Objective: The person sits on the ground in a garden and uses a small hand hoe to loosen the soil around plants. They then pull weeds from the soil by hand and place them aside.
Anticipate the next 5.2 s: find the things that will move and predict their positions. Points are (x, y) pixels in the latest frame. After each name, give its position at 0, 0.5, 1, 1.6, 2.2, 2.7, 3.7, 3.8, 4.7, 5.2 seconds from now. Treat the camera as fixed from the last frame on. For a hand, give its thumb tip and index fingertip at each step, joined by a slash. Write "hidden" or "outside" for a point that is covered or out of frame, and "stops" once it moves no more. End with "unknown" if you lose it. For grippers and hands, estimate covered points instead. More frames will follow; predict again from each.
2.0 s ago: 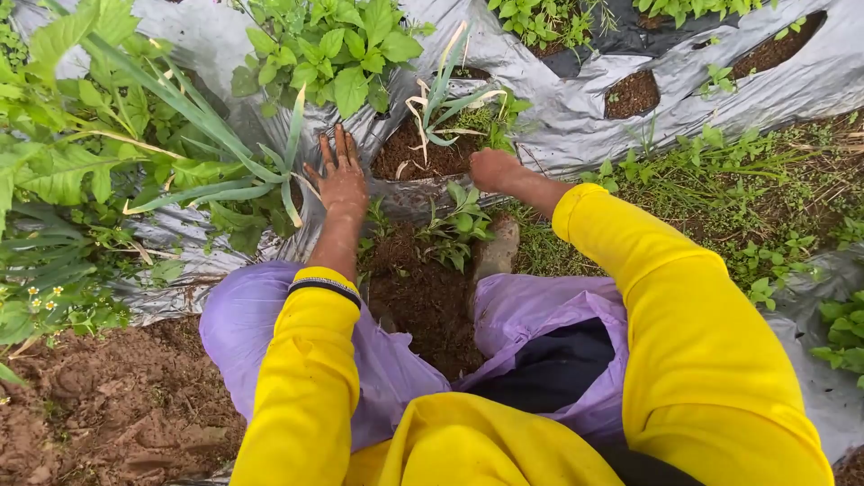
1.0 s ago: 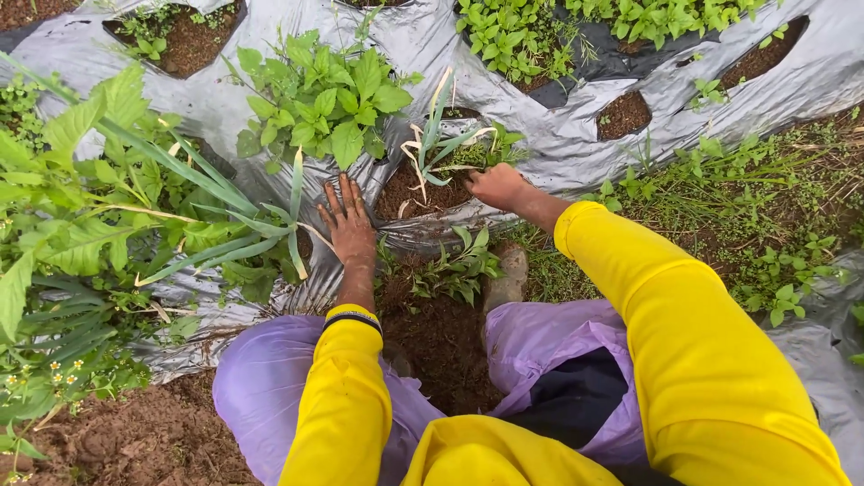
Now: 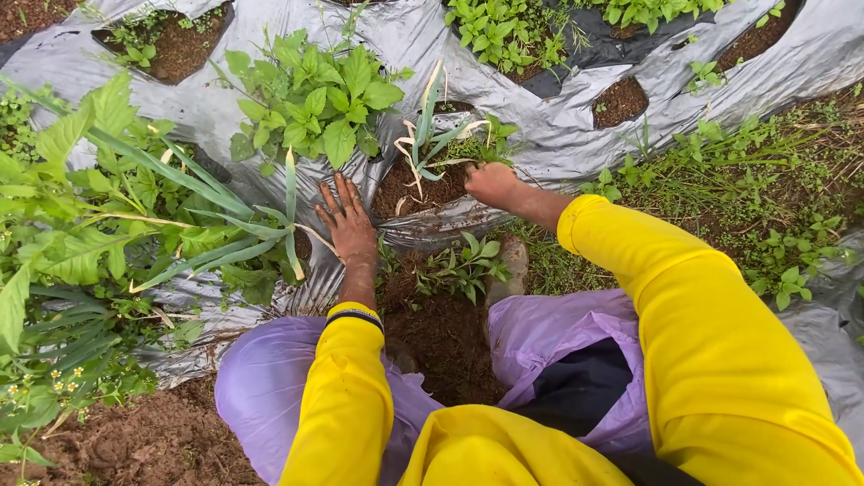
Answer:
tuft of fine-leaved weeds: (470, 149) (470, 147) (469, 148) (467, 149) (463, 142) (456, 210) hidden hidden hidden hidden
right hand: (478, 183)/(480, 185) (478, 182)/(483, 187) (442, 231)/(447, 235) (453, 182)/(450, 171) (456, 168)/(458, 166) (449, 240)/(454, 240) (470, 156)/(472, 156) (472, 159)/(473, 159) (482, 169)/(482, 170) (478, 179)/(479, 181)

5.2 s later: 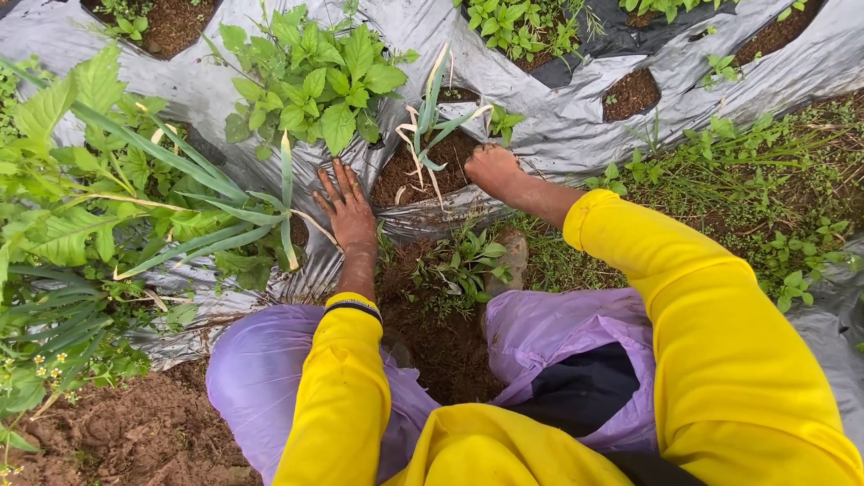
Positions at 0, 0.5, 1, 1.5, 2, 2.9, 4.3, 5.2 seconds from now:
small bright green weed: (504, 123) (511, 119) (506, 123) (500, 132) (493, 163) hidden hidden hidden
left hand: (352, 206)/(346, 165) (354, 203)/(347, 166) (356, 200)/(347, 166) (355, 203)/(348, 165) (354, 204)/(347, 166) (353, 207)/(345, 166) (354, 205)/(347, 165) (305, 241)/(327, 214)
right hand: (483, 169)/(484, 172) (505, 127)/(506, 129) (498, 136)/(500, 143) (492, 153)/(495, 155) (481, 183)/(483, 184) (477, 186)/(472, 184) (460, 232)/(459, 236) (383, 247)/(377, 242)

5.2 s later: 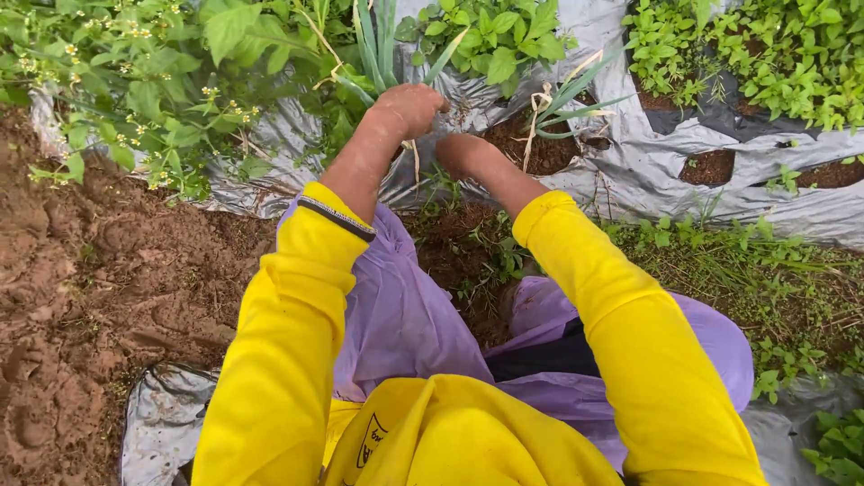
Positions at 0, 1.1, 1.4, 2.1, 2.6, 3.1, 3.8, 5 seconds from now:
tall leafy weed: (290, 40) (308, 27) (302, 26) (266, 158) (261, 158) (264, 126) (299, 195) (301, 194)
left hand: (422, 121)/(446, 112) (355, 123)/(360, 115) (354, 109)/(361, 107) (316, 124)/(325, 107) (347, 167)/(360, 141) (368, 148)/(370, 124) (366, 143)/(348, 149) (364, 158)/(360, 162)
right hand: (459, 172)/(454, 167) (368, 135)/(378, 132) (362, 153)/(374, 153) (422, 210)/(420, 213) (414, 221)/(412, 222) (417, 224)/(413, 226) (427, 234)/(422, 236) (414, 244)/(410, 245)

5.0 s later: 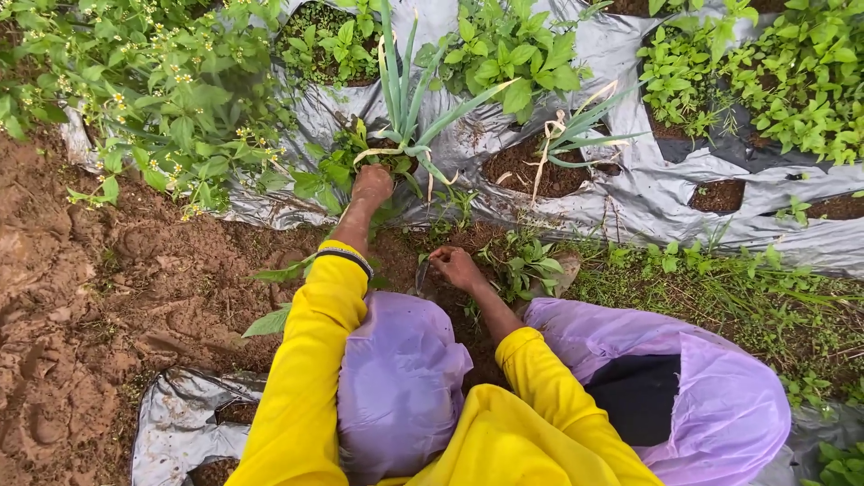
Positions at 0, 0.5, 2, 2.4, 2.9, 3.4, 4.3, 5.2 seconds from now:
tall leafy weed: (324, 203) (330, 199) (183, 178) (303, 132) (350, 118) (340, 225) (294, 143) (309, 138)
small bunch of dark-leaved weeds: (525, 265) (525, 265) (525, 265) (525, 265) (525, 265) (525, 265) (525, 265) (496, 273)
left hand: (386, 170)/(382, 172) (384, 173)/(382, 173) (332, 194)/(324, 198) (445, 219)/(423, 212) (471, 197)/(489, 183) (476, 224)/(483, 175) (412, 206)/(415, 210) (416, 198)/(406, 201)
right hand: (434, 256)/(429, 257) (437, 259)/(433, 261) (455, 225)/(465, 226) (528, 254)/(511, 180) (523, 240)/(525, 174) (535, 221)/(535, 172) (529, 239)/(532, 249) (481, 266)/(485, 246)

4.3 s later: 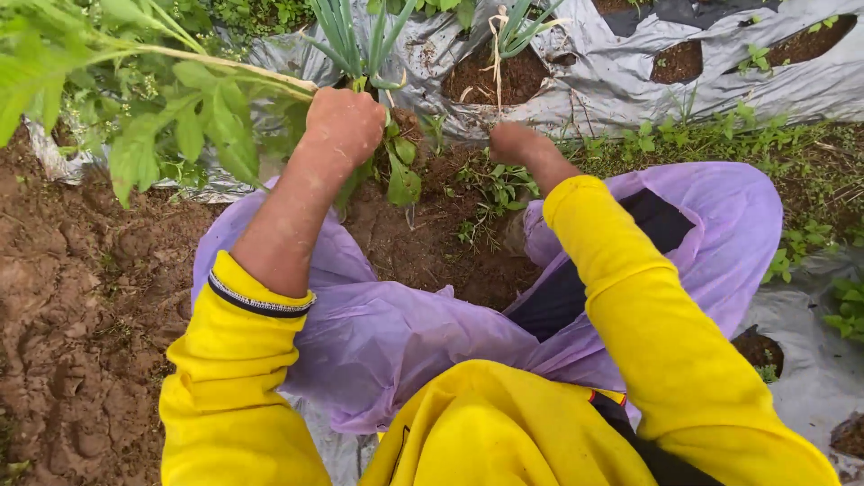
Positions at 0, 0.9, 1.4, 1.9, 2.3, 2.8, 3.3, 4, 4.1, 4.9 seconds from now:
tall leafy weed: (223, 78) (235, 67) (245, 69) (224, 60) (225, 52) (257, 64) (258, 81) (289, 122) stops
curved sickle with wooden handle: hidden (484, 171) hidden hidden hidden (533, 164) (505, 120) (465, 156) (469, 149) (480, 133)
small bunch of dark-leaved weeds: (497, 186) (474, 190) (455, 222) stops
left hand: (360, 125)/(366, 133) (362, 116)/(353, 121) (366, 132)/(361, 134) (369, 133)/(363, 133) (373, 136)/(370, 129) (372, 123)/(377, 125) (390, 128)/(386, 126) (425, 123)/(423, 125) (429, 122)/(428, 123) (425, 127)/(417, 136)
right hand: (495, 153)/(501, 161) (458, 197)/(458, 178) (498, 179)/(497, 168) (495, 182)/(490, 171) (489, 214)/(493, 216) (519, 174)/(527, 150) (475, 187)/(494, 165) (474, 203)/(481, 200) (472, 192)/(485, 186) (476, 180)/(476, 180)

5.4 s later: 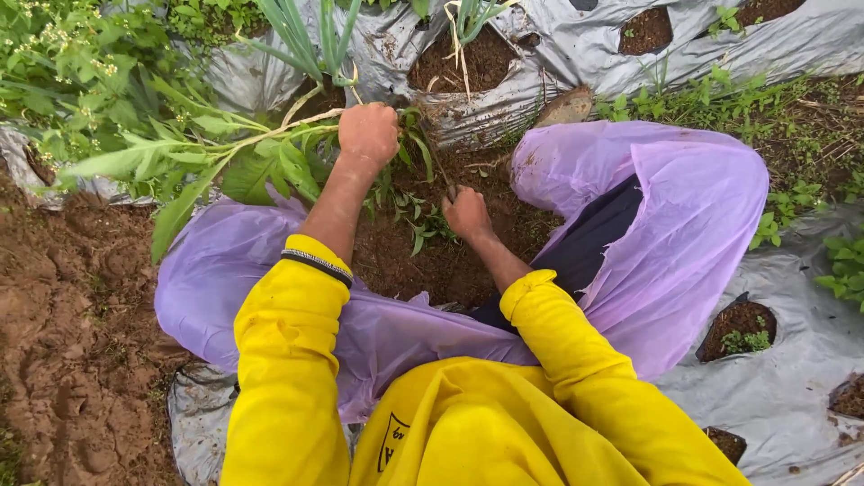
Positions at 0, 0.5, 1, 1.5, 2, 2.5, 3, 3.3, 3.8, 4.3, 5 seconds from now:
tall leafy weed: (263, 138) (254, 151) (254, 144) (250, 144) (264, 183) (277, 202) (279, 207) (283, 207) (283, 202) (265, 153) (259, 160)
curved sickle with wooden handle: (435, 159) (438, 135) (429, 168) (434, 143) (438, 153) (444, 127) (428, 167) (435, 168) (432, 172) (444, 131) (462, 158)
left hand: (385, 132)/(380, 136) (378, 134)/(373, 134) (382, 139)/(375, 134) (373, 137)/(370, 133) (381, 139)/(375, 140) (386, 129)/(369, 137) (382, 122)/(371, 133) (378, 120)/(376, 134) (384, 126)/(371, 134) (371, 144)/(364, 143) (375, 147)/(374, 131)
right hand: (448, 196)/(454, 196) (444, 185)/(448, 183) (442, 206)/(453, 202) (443, 195)/(455, 191) (447, 187)/(450, 188) (445, 175)/(442, 188) (441, 205)/(454, 199) (442, 201)/(457, 193) (445, 205)/(451, 210) (443, 174)/(452, 174) (456, 182)/(462, 185)

